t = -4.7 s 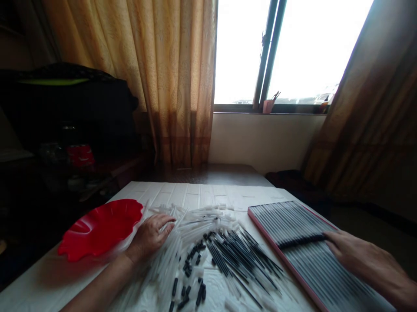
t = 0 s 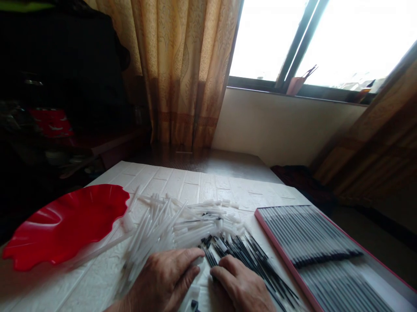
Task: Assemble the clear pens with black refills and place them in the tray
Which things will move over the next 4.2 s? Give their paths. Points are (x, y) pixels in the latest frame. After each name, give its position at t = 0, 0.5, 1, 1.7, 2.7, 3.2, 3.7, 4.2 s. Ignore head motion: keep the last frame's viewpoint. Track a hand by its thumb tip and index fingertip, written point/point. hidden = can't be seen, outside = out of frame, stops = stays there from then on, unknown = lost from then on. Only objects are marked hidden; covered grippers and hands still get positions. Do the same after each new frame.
clear pen barrel: (204, 277) (206, 281) (206, 284) (206, 285) (207, 289) stops
small black end plug: hidden hidden (213, 283) (212, 286) (213, 289) stops
left hand: (199, 269)/(206, 258) (202, 286)/(210, 280) (204, 288)/(209, 283) (207, 287)/(208, 285) (206, 293)/(206, 292) (205, 291)/(205, 290) (205, 297)/(204, 298) (210, 294)/(205, 294)

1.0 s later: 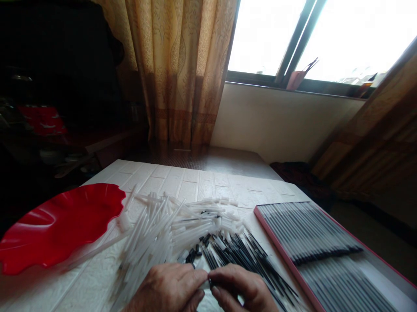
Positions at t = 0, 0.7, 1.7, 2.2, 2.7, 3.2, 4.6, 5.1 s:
clear pen barrel: (203, 284) (204, 286) (205, 290) (205, 290) (204, 291) (206, 292) (196, 260) (196, 259)
small black end plug: (211, 283) (210, 286) (211, 289) (211, 289) (211, 292) (213, 292) hidden hidden
left hand: (201, 289)/(206, 283) (204, 289)/(206, 286) (203, 295)/(204, 293) (202, 293)/(203, 291) (203, 298)/(202, 299) (207, 296)/(202, 294) (191, 249)/(193, 253) (190, 249)/(194, 251)
right hand: (213, 288)/(206, 281) (212, 290)/(204, 282) (214, 289)/(215, 293) (216, 290)/(214, 295) (213, 293)/(209, 293) (216, 297)/(218, 307) unknown

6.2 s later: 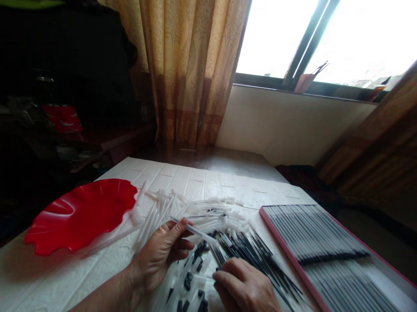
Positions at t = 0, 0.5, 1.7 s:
clear pen barrel: (194, 231) (194, 231) (201, 243)
left hand: (192, 218)/(188, 227) (192, 220)/(188, 226) (201, 233)/(197, 237)
right hand: (219, 278)/(214, 281) (203, 289)/(201, 294) (231, 265)/(222, 264)

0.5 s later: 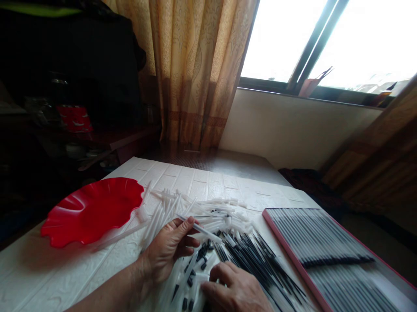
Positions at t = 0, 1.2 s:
clear pen barrel: (199, 229) (206, 240)
left hand: (198, 218)/(194, 225) (207, 231)/(202, 235)
right hand: (207, 286)/(206, 291) (236, 263)/(226, 262)

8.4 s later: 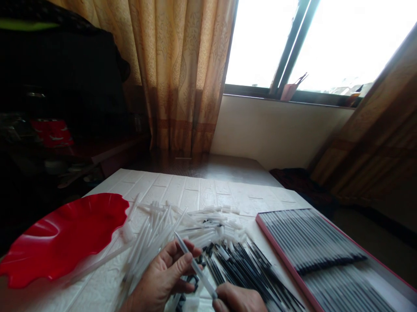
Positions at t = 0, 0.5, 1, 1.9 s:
clear pen barrel: (195, 266) (167, 272) (162, 262) (165, 258)
small black end plug: (216, 298) outside (152, 300) (153, 295)
left hand: (195, 253)/(192, 251) (183, 238)/(183, 242) (177, 232)/(176, 240) (179, 232)/(179, 238)

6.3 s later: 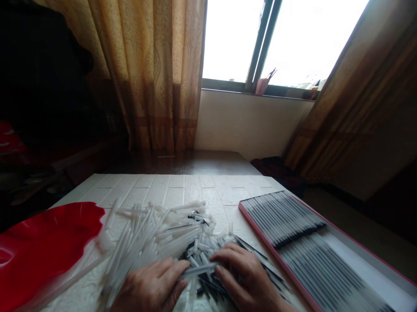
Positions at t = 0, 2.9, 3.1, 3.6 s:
clear pen barrel: (189, 273) (370, 280) (367, 277) (367, 277)
clear pen cap: (208, 268) (339, 243) (338, 244) (336, 246)
left hand: (182, 281)/(188, 266) (177, 277)/(191, 270) (178, 274)/(187, 262) (160, 246)/(172, 237)
right hand: (218, 266)/(210, 268) (337, 242)/(323, 236) (327, 232)/(314, 227) (230, 238)/(226, 244)

